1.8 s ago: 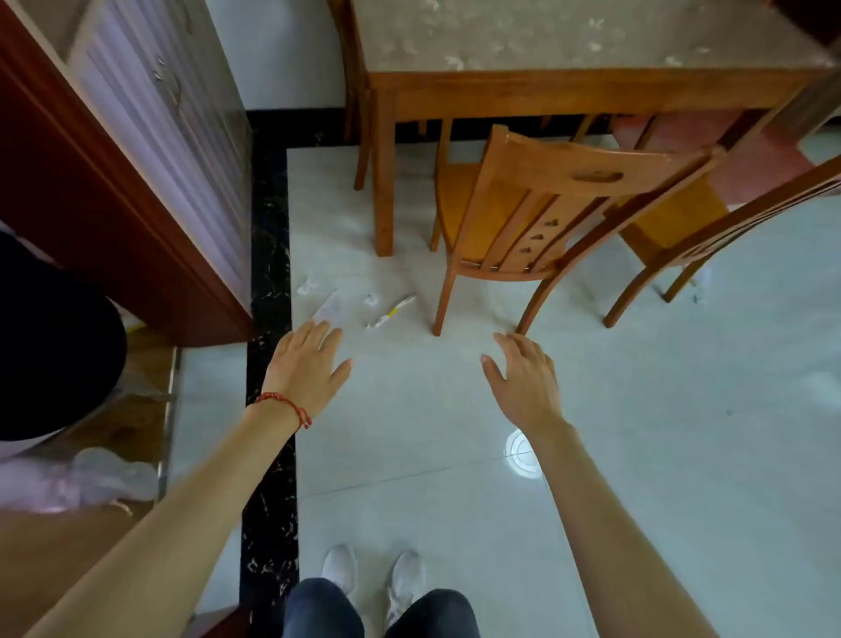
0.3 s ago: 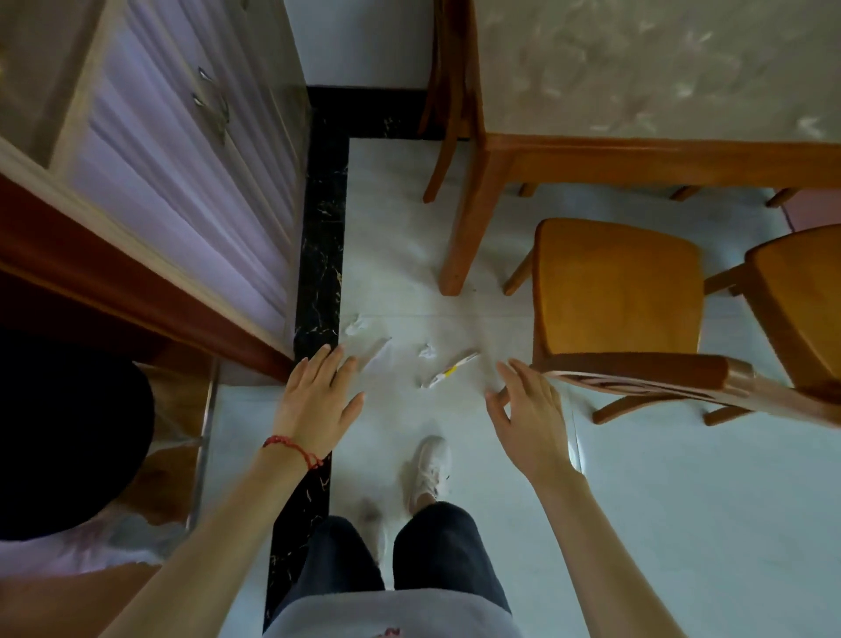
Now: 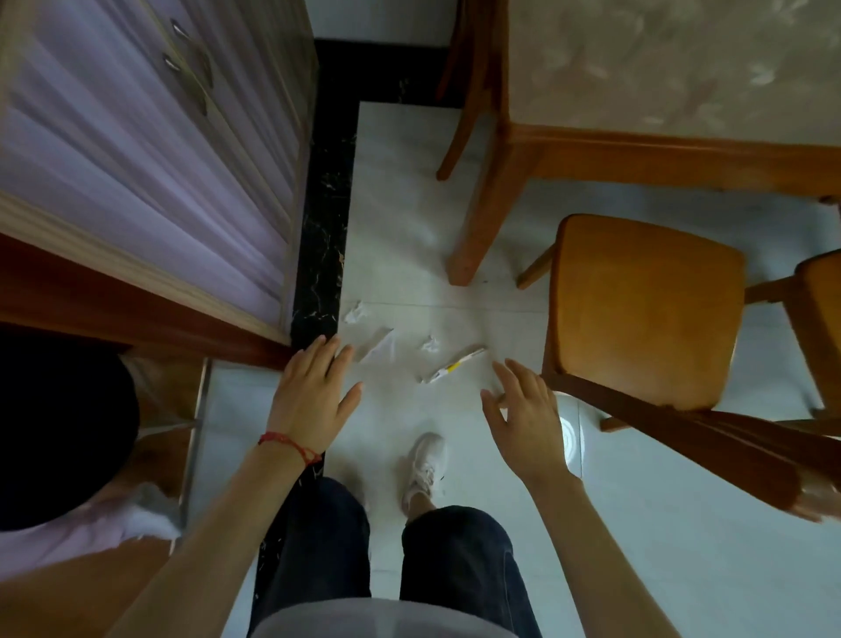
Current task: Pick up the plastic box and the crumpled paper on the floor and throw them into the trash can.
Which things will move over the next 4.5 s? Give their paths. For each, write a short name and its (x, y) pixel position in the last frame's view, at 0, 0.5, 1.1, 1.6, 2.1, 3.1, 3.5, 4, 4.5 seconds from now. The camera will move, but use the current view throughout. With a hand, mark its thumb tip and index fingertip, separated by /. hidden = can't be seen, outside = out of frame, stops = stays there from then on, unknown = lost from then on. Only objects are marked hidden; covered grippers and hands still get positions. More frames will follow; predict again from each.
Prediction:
translucent plastic box: (378, 347) (378, 347) (378, 347) (378, 347) (388, 343) (388, 342) (390, 341) (382, 328) (362, 308)
crumpled white paper: (430, 345) (430, 345) (430, 345) (430, 345) (430, 345) (426, 344) (431, 338) (433, 325) (428, 295)
left hand: (358, 384)/(341, 361) (368, 349)/(358, 335) (376, 343)/(368, 331) (388, 349)/(376, 335) (396, 343)/(384, 339) (388, 332)/(388, 334) (390, 330)/(390, 332) (383, 314)/(382, 318) (364, 290)/(362, 293)
right hand: (483, 388)/(494, 374) (453, 355)/(463, 348) (440, 347)/(449, 339) (431, 347)/(437, 339) (429, 344)/(433, 336) (427, 344)/(425, 340) (425, 339)/(427, 337) (427, 322)/(428, 324) (420, 292)/(419, 292)

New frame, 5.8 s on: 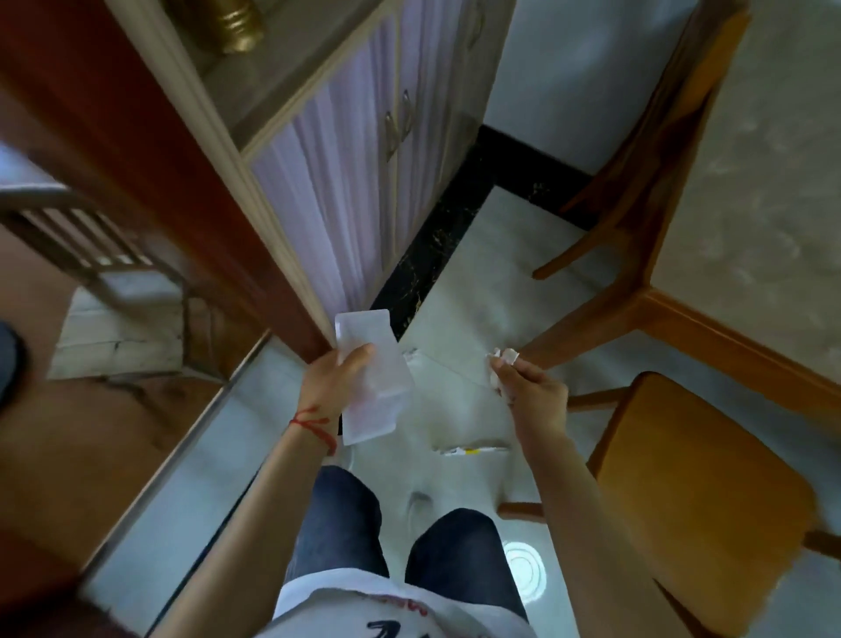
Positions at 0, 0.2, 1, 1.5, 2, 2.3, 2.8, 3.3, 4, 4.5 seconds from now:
translucent plastic box: (373, 376) (356, 420) outside outside outside outside outside outside outside outside
crumpled white paper: (503, 367) (484, 380) (261, 560) outside outside outside outside outside outside outside
left hand: (367, 342)/(368, 353) (345, 402)/(350, 410) outside outside outside outside outside outside outside outside
right hand: (492, 360)/(489, 372) (467, 382)/(472, 393) outside outside outside outside outside outside outside outside

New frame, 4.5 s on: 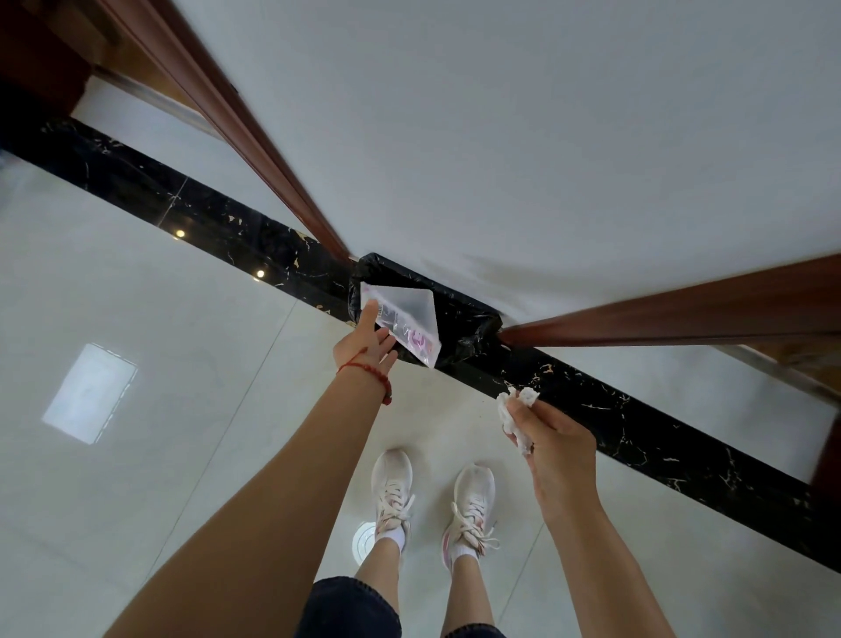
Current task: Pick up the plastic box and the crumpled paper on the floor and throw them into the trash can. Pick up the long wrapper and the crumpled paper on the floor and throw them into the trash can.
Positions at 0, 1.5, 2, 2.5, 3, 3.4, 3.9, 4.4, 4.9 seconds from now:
crumpled white paper: (516, 413) (422, 311) (422, 311) (422, 311) (422, 311) hidden hidden hidden hidden
left hand: (382, 305)/(385, 321) (361, 373)/(346, 347) (418, 436)/(397, 386) outside/(665, 600) outside outside outside unknown
right hand: (504, 395)/(514, 430) (424, 363)/(441, 341) (521, 475)/(560, 428) outside outside outside outside outside outside

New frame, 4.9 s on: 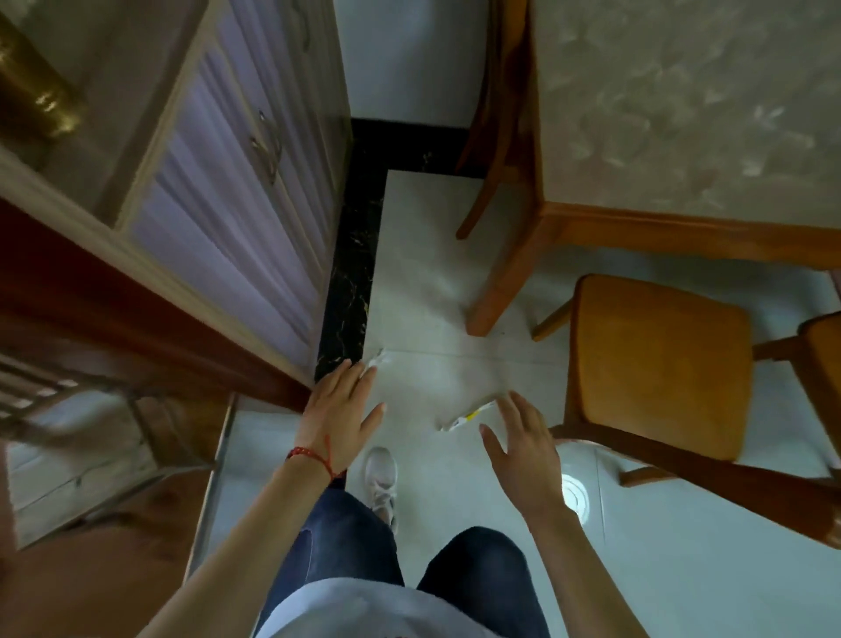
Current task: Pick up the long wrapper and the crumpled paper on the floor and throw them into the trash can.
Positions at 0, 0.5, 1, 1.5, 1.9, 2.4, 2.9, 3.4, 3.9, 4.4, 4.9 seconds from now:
long white and yellow wrapper: (470, 416) (470, 416) (470, 416) (470, 416) (470, 416) (470, 416) (463, 406) (448, 391) stops
crumpled white paper: (376, 360) (376, 360) (376, 360) (376, 360) (376, 360) (376, 360) (376, 360) (376, 360) (380, 359) (405, 369) (418, 376)
left hand: (385, 399)/(368, 372) (396, 352)/(381, 339) (409, 370)/(397, 359) (413, 378)/(401, 371) (430, 383)/(422, 374) (433, 380)/(427, 369) (431, 384)/(426, 372) (414, 377)/(406, 365) (380, 364)/(373, 354) (403, 371)/(402, 364) (416, 378)/(415, 373)
right hand: (480, 427)/(495, 402) (479, 376)/(490, 367) (477, 387)/(486, 379) (468, 402)/(477, 392) (474, 407)/(482, 395) (479, 406)/(487, 405) (465, 393)/(470, 405) (449, 381)/(448, 383) stops

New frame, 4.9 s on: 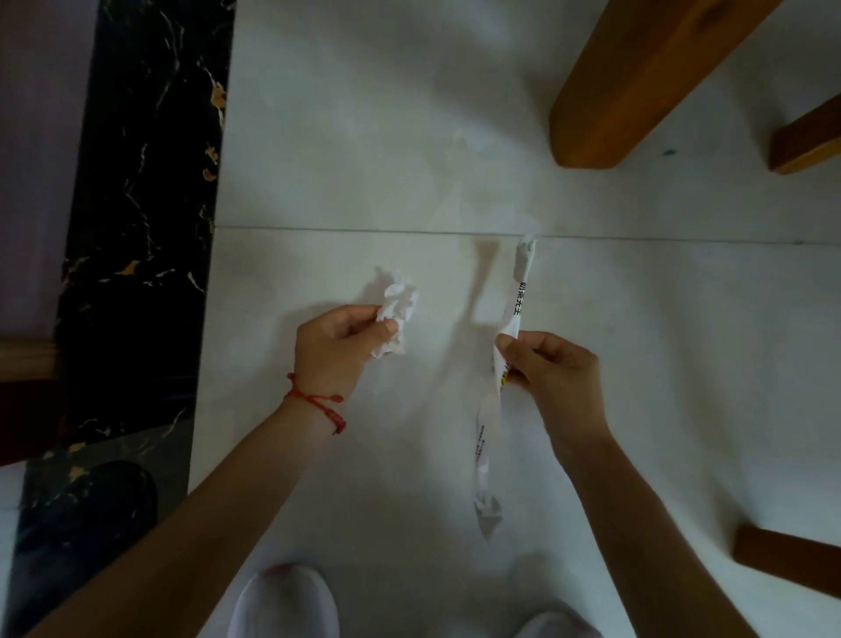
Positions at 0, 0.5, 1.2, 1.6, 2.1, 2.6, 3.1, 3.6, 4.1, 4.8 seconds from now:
long white and yellow wrapper: (499, 379) (488, 445) hidden hidden hidden hidden hidden hidden hidden hidden
crumpled white paper: (396, 314) (338, 376) hidden hidden hidden hidden hidden hidden hidden hidden
left hand: (390, 320)/(388, 301) (332, 386)/(329, 371) unknown
right hand: (496, 339)/(494, 349) (482, 375)/(482, 386) unknown

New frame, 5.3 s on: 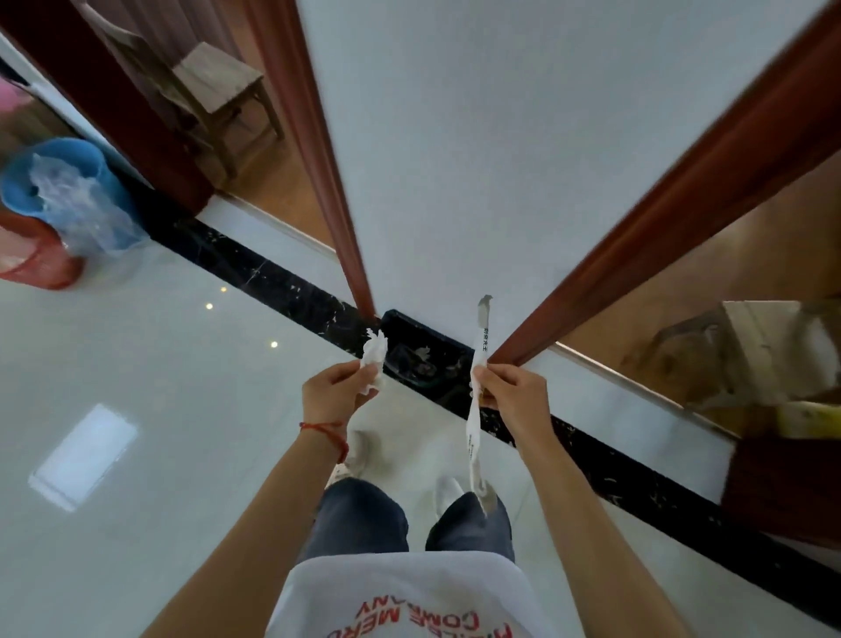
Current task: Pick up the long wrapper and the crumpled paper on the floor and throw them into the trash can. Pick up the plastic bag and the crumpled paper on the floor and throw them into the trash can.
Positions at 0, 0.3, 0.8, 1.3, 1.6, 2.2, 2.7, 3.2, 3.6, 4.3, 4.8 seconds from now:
long white and yellow wrapper: (476, 397) (443, 401) (425, 411) (429, 414) (438, 409) (424, 387) (407, 365) stops
crumpled white paper: (373, 358) (356, 341) (375, 353) (389, 348) (401, 340) (407, 341) (407, 341) (407, 341) hidden hidden hidden
left hand: (373, 366)/(368, 363) (347, 336)/(346, 334) (374, 344)/(373, 343) (389, 339)/(388, 341) (394, 329)/(392, 335) (381, 340)/(378, 336) (382, 334)/(379, 330) (390, 335)/(385, 317) (413, 332)/(408, 315) (440, 419)/(463, 395) (429, 619)/(472, 600)
right hand: (476, 369)/(471, 374) (433, 362)/(427, 365) (423, 371)/(419, 373) (427, 373)/(424, 373) (435, 368)/(432, 367) (418, 355)/(415, 359) (426, 352)/(429, 356) (426, 352)/(442, 339) (462, 367)/(485, 354) (458, 502)/(489, 510) outside

